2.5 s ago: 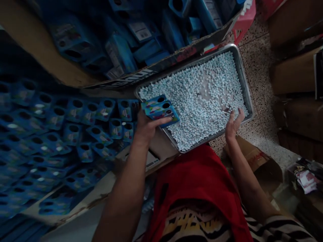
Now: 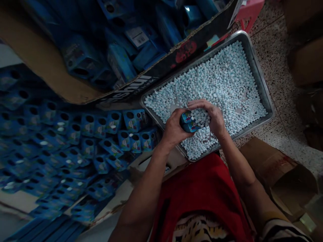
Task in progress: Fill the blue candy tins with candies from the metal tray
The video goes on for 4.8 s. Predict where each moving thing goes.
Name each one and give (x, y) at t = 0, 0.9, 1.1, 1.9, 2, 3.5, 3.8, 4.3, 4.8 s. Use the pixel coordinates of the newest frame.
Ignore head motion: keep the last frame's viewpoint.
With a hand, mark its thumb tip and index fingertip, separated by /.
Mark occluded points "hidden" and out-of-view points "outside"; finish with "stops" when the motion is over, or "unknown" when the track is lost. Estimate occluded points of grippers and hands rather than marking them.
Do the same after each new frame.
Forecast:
pair of blue candy tins: (192, 121) (184, 97) (186, 103) (194, 118) (194, 121) (185, 110) (182, 122) (185, 124) (181, 124)
left hand: (194, 130)/(189, 112) (192, 115)/(179, 86) unknown
right hand: (209, 106)/(188, 111) (229, 96)/(232, 87) (216, 93)/(212, 86) (209, 100)/(204, 101) (203, 94)/(197, 99) (212, 102)/(210, 107) (217, 104)/(212, 111) (179, 107)/(177, 116) (201, 138)/(196, 124)

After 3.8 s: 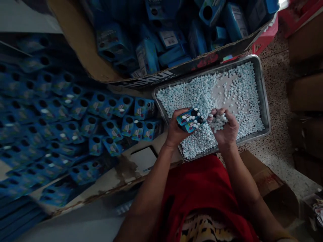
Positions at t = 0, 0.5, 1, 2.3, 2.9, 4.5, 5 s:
pair of blue candy tins: (190, 120) (192, 123) (188, 122) (188, 117) (192, 126) outside outside
left hand: (200, 130)/(187, 112) (195, 131)/(188, 113) (188, 131)/(184, 114) (189, 123)/(188, 106) (194, 135)/(188, 121) (0, 153)/outside (83, 27)/(101, 7)
right hand: (225, 110)/(219, 115) (195, 105)/(189, 113) (200, 140)/(198, 125) (214, 130)/(208, 121) (214, 126)/(215, 122) (209, 100)/(211, 94) (116, 32)/(125, 28)

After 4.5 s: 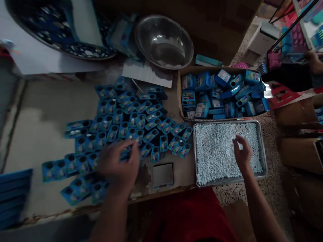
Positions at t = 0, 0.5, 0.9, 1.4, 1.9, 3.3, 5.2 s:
pair of blue candy tins: hidden hidden hidden (190, 106) (221, 151) (211, 140) (216, 147)
left hand: (139, 145)/(137, 141) (184, 97)/(193, 92) (173, 95)/(176, 88) (192, 114)/(203, 83) (220, 165)/(217, 148) (219, 144)/(210, 136) (220, 155)/(216, 141)
right hand: (233, 141)/(234, 138) (198, 103)/(200, 101) unknown

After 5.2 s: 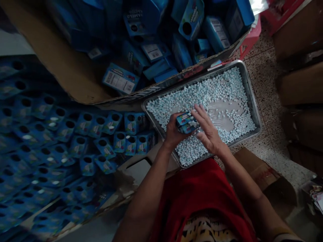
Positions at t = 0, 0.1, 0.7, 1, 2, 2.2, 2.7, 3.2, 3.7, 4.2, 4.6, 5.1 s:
pair of blue candy tins: (187, 122) (187, 120) (183, 103) (200, 109) (183, 126) (183, 127) (187, 125) (188, 128) (189, 131) (192, 127) (197, 132) (182, 130)
right hand: (197, 132)/(191, 109) (213, 114)/(212, 97) (208, 87)/(208, 83) (211, 97)/(204, 97) (192, 112)/(182, 117) (189, 138)/(177, 120) (212, 127)/(214, 117) (220, 117)/(218, 118) (203, 106)/(194, 108) (199, 140)/(205, 112) (196, 140)/(194, 123) (189, 118)/(193, 99)

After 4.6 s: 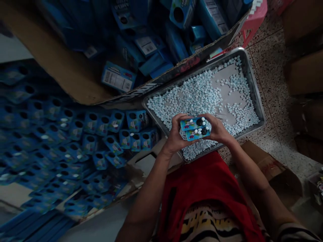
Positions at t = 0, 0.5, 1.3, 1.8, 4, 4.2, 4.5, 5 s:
pair of blue candy tins: (195, 128) (181, 127) (188, 127) (188, 131) (101, 170) stops
blue candy tin: (119, 77) (119, 77) (119, 77) (119, 77) (119, 77) (119, 77) (119, 85) (121, 99)
left hand: (200, 142)/(188, 117) (188, 135)/(174, 119) (195, 135)/(184, 120) (191, 141)/(184, 124) (106, 173)/(86, 189) (60, 134)/(26, 134) (142, 76)/(120, 58) unknown
right hand: (197, 136)/(194, 119) (188, 114)/(192, 94) (211, 111)/(205, 121) (190, 95)/(187, 105) (190, 122)/(193, 119) (158, 64)/(166, 66) (139, 49)/(157, 38) (144, 55)/(163, 29)

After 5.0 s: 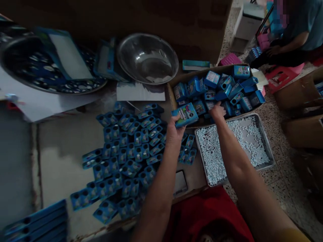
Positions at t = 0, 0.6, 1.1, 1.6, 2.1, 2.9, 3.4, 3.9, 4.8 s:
blue candy tin: (193, 128) (194, 139) (211, 145) (218, 147) (200, 148) (189, 156) (205, 141) (216, 141) (233, 141)
blue candy tin: hidden (225, 144) (232, 152) (228, 152) (210, 151) (196, 162) (211, 147) (221, 147) (237, 146)
right hand: (210, 111)/(221, 103) (227, 148)/(230, 138) (235, 152)/(232, 156) (232, 159)/(230, 154) (222, 154)/(223, 157) (212, 181)/(210, 181) (218, 142)/(214, 138) (256, 149)/(259, 144) (247, 148)/(242, 142)

